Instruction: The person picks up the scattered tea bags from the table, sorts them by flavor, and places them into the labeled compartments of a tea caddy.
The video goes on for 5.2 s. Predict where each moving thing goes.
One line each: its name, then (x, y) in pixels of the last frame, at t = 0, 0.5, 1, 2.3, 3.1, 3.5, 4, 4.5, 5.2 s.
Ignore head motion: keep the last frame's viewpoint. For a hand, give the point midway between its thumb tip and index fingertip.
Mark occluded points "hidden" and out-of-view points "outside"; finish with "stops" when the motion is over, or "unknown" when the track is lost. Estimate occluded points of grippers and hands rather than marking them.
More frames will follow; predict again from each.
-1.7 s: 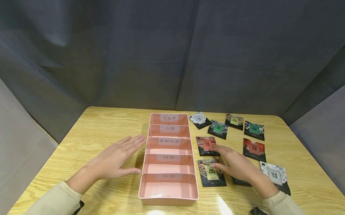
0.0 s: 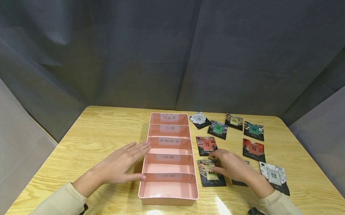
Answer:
black tea bag with yellow label: (212, 173) (212, 173) (212, 172) (212, 173) (211, 171) (211, 170) (210, 167) (208, 158) (209, 146)
right hand: (213, 161) (213, 162) (213, 164) (214, 164) (216, 161) (216, 160) (217, 157) (216, 149) (215, 137)

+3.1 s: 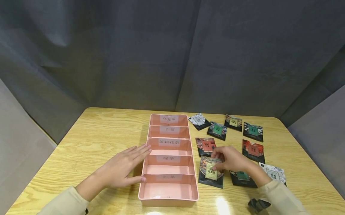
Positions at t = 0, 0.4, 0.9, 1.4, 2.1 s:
black tea bag with yellow label: (211, 172) (211, 171) (210, 168) (208, 159) (208, 147)
right hand: (216, 162) (216, 161) (217, 158) (215, 150) (215, 138)

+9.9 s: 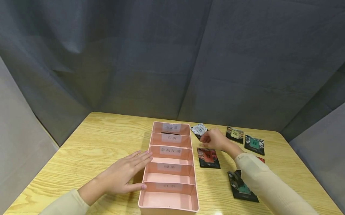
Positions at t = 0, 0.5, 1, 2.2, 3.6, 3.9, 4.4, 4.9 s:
right hand: (206, 143) (208, 147) (210, 150) (213, 151) (214, 153) (215, 153) (216, 152) (218, 153)

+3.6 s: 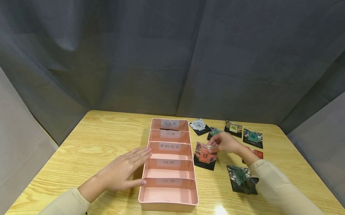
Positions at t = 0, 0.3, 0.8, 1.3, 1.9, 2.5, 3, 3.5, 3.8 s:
black tea bag with red label: (205, 156) (206, 155) (207, 155) (208, 154) (208, 154) (207, 153) (209, 149) (203, 150) hidden

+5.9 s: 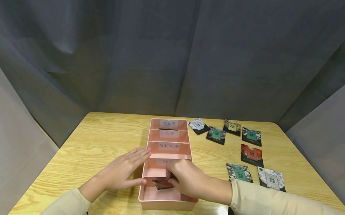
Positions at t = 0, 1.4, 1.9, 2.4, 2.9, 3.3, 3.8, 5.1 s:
black tea bag with red label: (164, 183) (170, 194) stops
right hand: (175, 178) (177, 176) (199, 160) (216, 157) (228, 159) (234, 162) (239, 166) (238, 164)

